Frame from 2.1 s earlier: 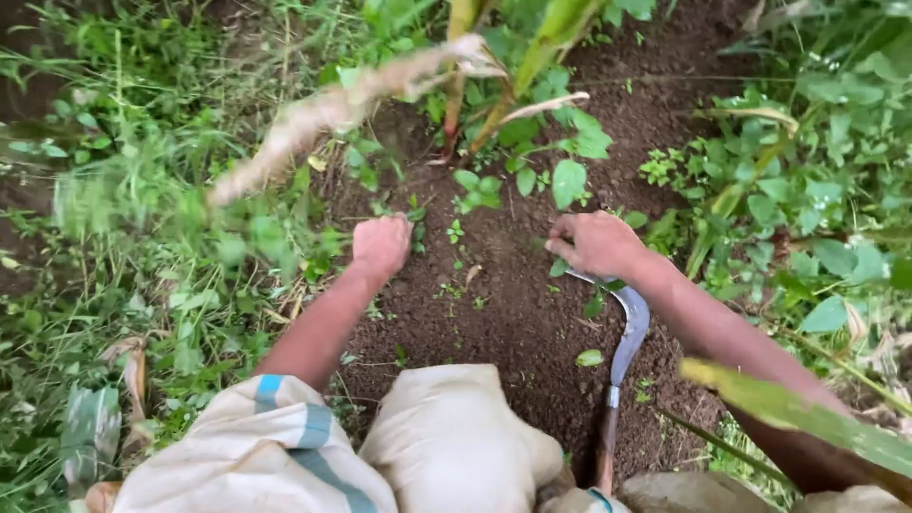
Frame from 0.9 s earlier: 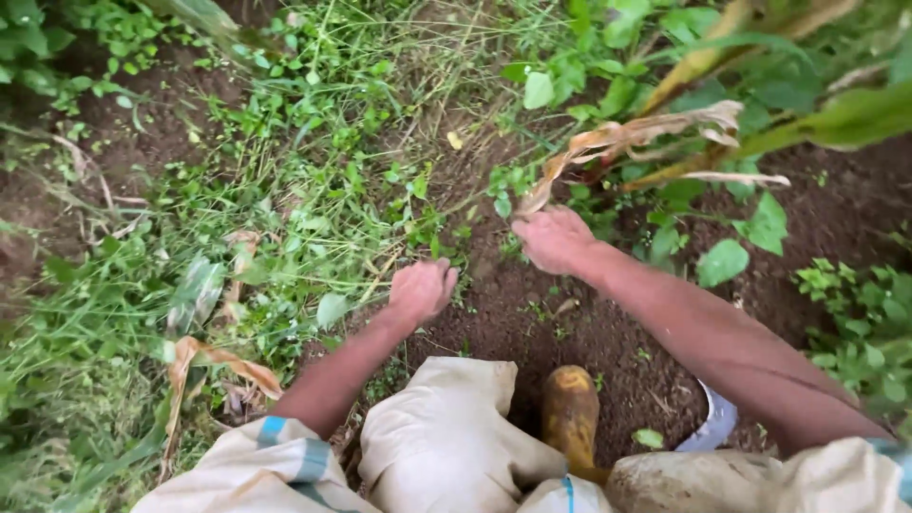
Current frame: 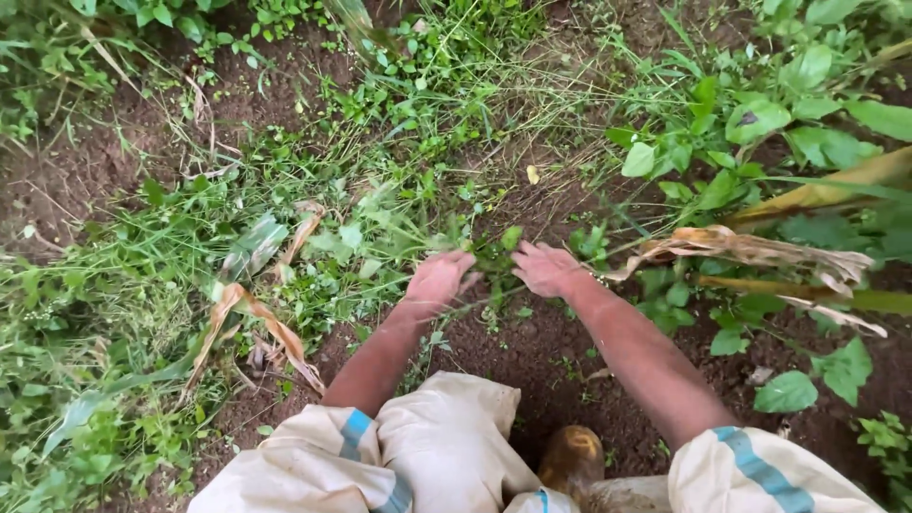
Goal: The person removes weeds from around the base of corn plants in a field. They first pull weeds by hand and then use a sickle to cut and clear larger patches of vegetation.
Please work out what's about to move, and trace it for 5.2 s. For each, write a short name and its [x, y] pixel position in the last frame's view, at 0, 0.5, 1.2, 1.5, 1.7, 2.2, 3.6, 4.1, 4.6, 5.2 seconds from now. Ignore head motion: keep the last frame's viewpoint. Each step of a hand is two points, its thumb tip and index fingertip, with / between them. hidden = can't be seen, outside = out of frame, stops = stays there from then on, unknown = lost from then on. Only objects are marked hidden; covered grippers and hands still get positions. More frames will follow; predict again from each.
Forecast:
bunch of leafy green weeds: [477, 256] [480, 262] [476, 216] [463, 100] [402, 126] hidden hidden hidden hidden hidden
left hand: [476, 278]/[468, 271] [482, 264]/[480, 280] [444, 231]/[430, 241] [438, 104]/[422, 118] [463, 183]/[448, 150] [547, 286]/[550, 275] [543, 272]/[553, 246] [544, 294]/[539, 294] [552, 322]/[546, 329] [536, 328]/[535, 328]
right hand: [512, 272]/[510, 264] [537, 263]/[552, 273] [514, 236]/[533, 241] [534, 134]/[525, 94] [567, 247]/[574, 231] [578, 264]/[583, 269] [607, 320]/[616, 316] [613, 328]/[610, 318] [648, 337]/[652, 339] [633, 295]/[637, 291]

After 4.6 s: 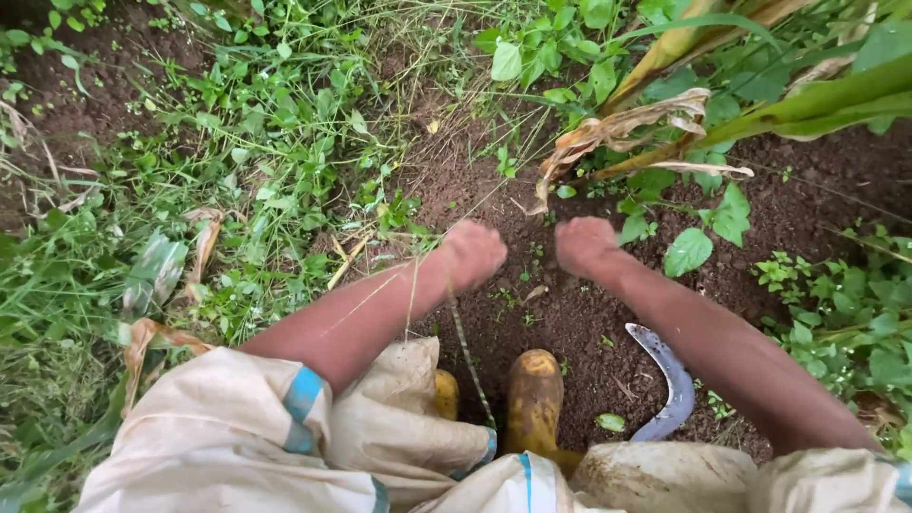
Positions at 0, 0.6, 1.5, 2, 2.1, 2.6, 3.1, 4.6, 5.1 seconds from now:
curled dry brown corn leaf: [613, 127] [613, 127] [613, 127] [613, 127] [613, 127] [613, 127] [613, 127] [592, 126] [517, 213]
narrow pale dry leaf strip: [703, 168] [703, 168] [703, 168] [703, 168] [703, 168] [703, 168] [703, 168] hidden [650, 228]
broad-leaved green weed: [701, 225] [701, 225] [701, 225] [721, 207] [735, 207] [682, 202] [666, 300] [641, 273] [561, 343]
left hand: [478, 262]/[475, 271] [464, 273]/[463, 273] [479, 275]/[478, 279] [483, 276]/[483, 280] [481, 277]/[481, 279] [476, 282]/[481, 280] [475, 282]/[482, 279] [467, 304]/[475, 297] [483, 321]/[476, 323]
right hand: [569, 251]/[574, 252] [548, 216]/[552, 212] [606, 215]/[597, 207] [597, 202]/[605, 191] [597, 199]/[609, 180] [625, 213]/[629, 197] [598, 268]/[602, 279] [653, 143]/[668, 135] [511, 316]/[519, 310]

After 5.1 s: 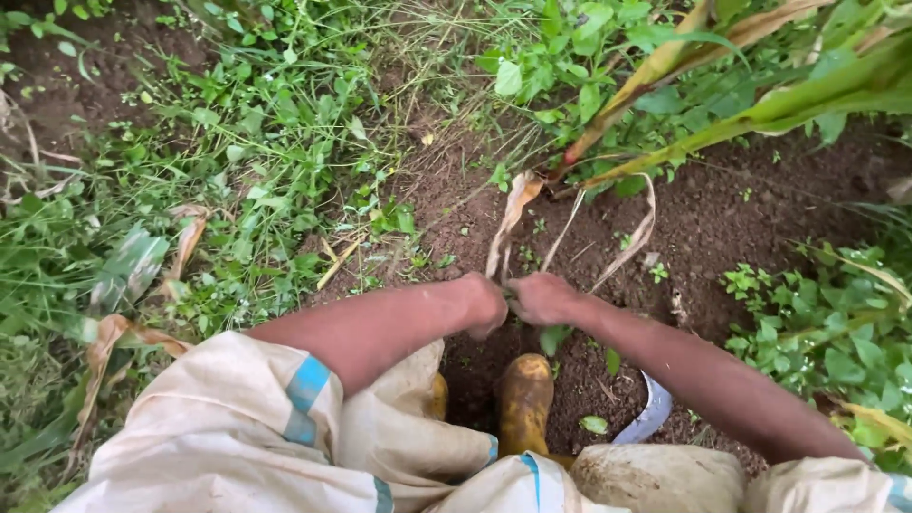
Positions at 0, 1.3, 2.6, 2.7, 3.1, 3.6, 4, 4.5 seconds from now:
curled dry brown corn leaf: [510, 221] [367, 103] stops
narrow pale dry leaf strip: [638, 231] hidden [567, 308] [602, 284] [773, 194] outside outside [757, 152]
long green and white corn leaf: hidden hidden hidden hidden outside outside outside [726, 62]
left hand: [479, 320]/[472, 321] [509, 348]/[508, 345] [527, 287]/[514, 284] [527, 270]/[516, 268] [705, 196]/[685, 155] [708, 189]/[700, 161] [694, 173]/[692, 147] [712, 148]/[694, 130]
right hand: [508, 313]/[514, 309] [578, 216]/[557, 198] [572, 346]/[588, 351] [601, 307]/[611, 305] [714, 145]/[689, 159] [901, 117]/outside [770, 115]/[737, 122] [696, 76]/[687, 83]

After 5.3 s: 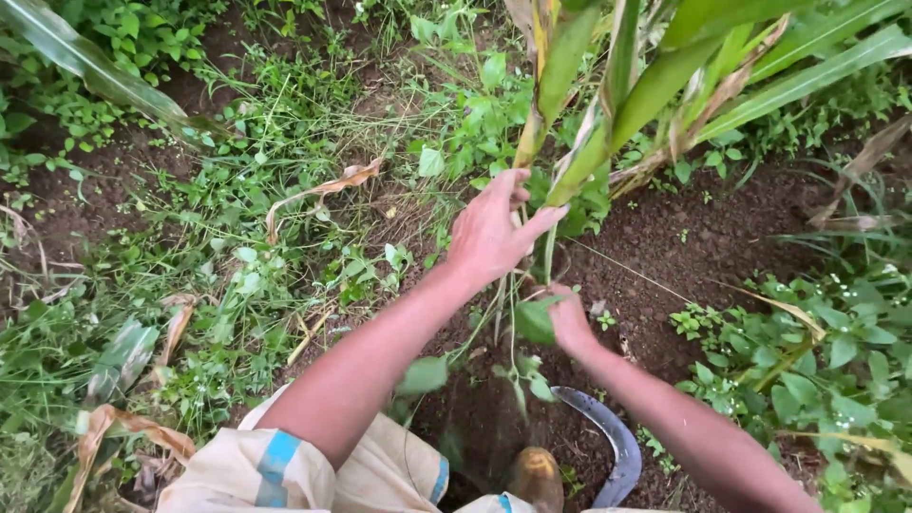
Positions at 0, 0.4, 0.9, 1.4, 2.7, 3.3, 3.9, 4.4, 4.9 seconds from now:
long green and white corn leaf: [556, 214] [543, 242] [654, 215] [637, 202] [579, 243] [574, 243] [583, 240] [566, 254] [561, 297]
long withered tan corn leaf: [627, 177] [604, 205] [595, 245] [571, 282] [573, 267] [579, 272] [583, 267] [582, 270] [599, 290]
thin leafy vine: [492, 342] [487, 380] [526, 405] [448, 418] [440, 258] [443, 266] [432, 263] [423, 284] [473, 296]
left hand: [560, 216]/[529, 180] [500, 289]/[493, 290] [524, 335]/[520, 331] [504, 353]/[497, 353] [492, 329]/[489, 329] [492, 331]/[495, 339] [493, 336]/[494, 337] [493, 342]/[495, 344] [520, 369]/[518, 378]
right hand: [554, 290]/[546, 292] [526, 328]/[525, 352] [568, 289]/[561, 305] [558, 251]/[559, 249] [531, 287]/[534, 284] [521, 296]/[534, 311] [537, 300]/[537, 318] [528, 292]/[533, 303] [539, 376]/[546, 388]

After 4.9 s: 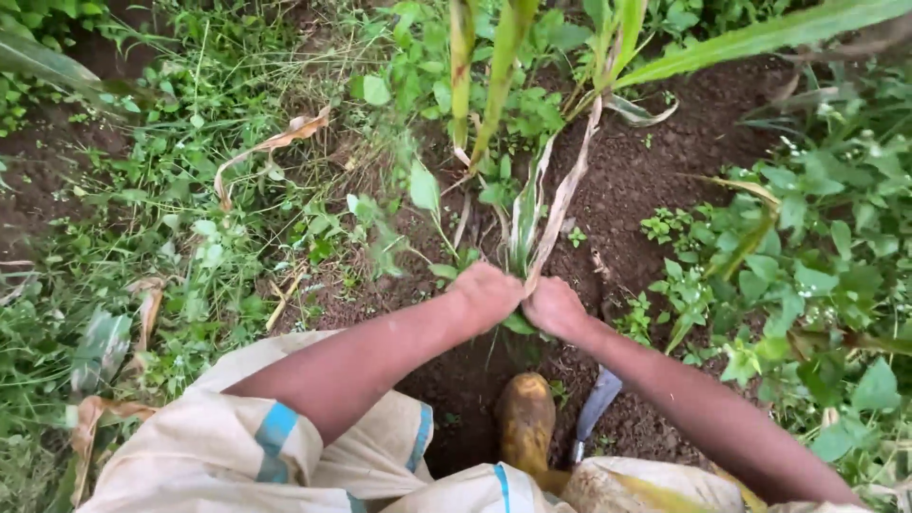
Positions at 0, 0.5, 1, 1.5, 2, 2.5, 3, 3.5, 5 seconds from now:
long green and white corn leaf: [526, 214] [492, 212] [478, 213] [485, 210] [238, 220] [286, 170] stops
long withered tan corn leaf: [563, 200] [536, 208] [534, 205] [518, 196] [379, 164] [365, 131] stops
thin leafy vine: [432, 221] [421, 224] [371, 272] [315, 299] [220, 237] hidden hidden hidden hidden
left hand: [492, 290]/[492, 300] [477, 294]/[477, 293] [461, 317]/[459, 318] [414, 285]/[412, 284] [277, 198]/[272, 205] [374, 211]/[369, 201] [445, 177]/[444, 145] [378, 180]/[376, 180] [408, 205]/[410, 199]
right hand: [513, 296]/[523, 308] [492, 331]/[505, 328] [494, 263]/[486, 214] [438, 291]/[445, 288] [492, 232]/[492, 227] [499, 218]/[500, 209] [490, 135]/[486, 140] [365, 69]/outside [448, 219]/[452, 219]

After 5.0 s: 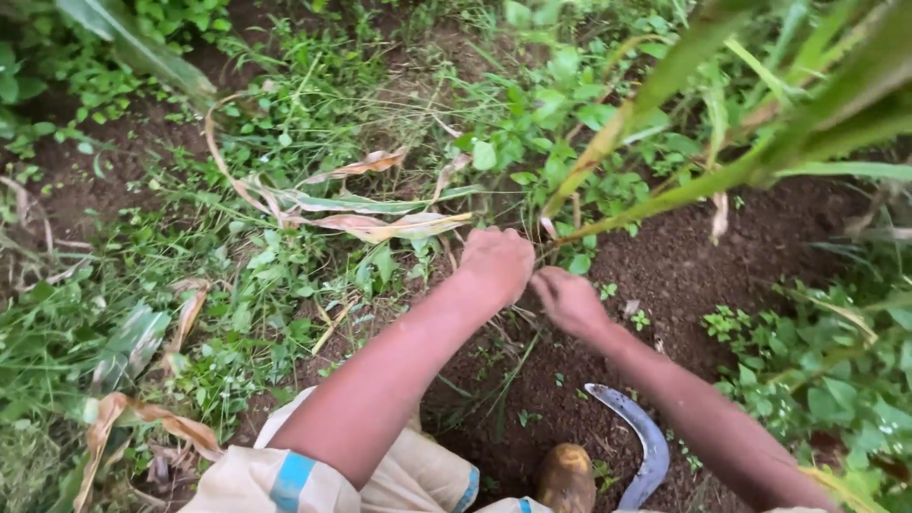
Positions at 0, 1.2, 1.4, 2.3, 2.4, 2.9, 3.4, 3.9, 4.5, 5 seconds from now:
tall weed with white flowers: [549, 107] [546, 109] [573, 91] [563, 97] [566, 101] [553, 108] [563, 115] [547, 115] [559, 137] [563, 141]
left hand: [511, 270]/[509, 263] [582, 297]/[574, 269] [590, 296]/[587, 263] [555, 306]/[548, 282] [554, 307]/[548, 282] [553, 306]/[547, 281] [534, 299]/[522, 286] [528, 300]/[517, 288] [504, 300]/[496, 290] [525, 347]/[520, 306]
right hand: [533, 285]/[534, 284] [557, 255]/[554, 262] [563, 304]/[562, 311] [584, 228]/[586, 219] [576, 230]/[581, 233] [609, 227]/[615, 203] [592, 250]/[593, 259] [558, 253]/[568, 262] [534, 264]/[546, 278] [537, 259]/[534, 278]

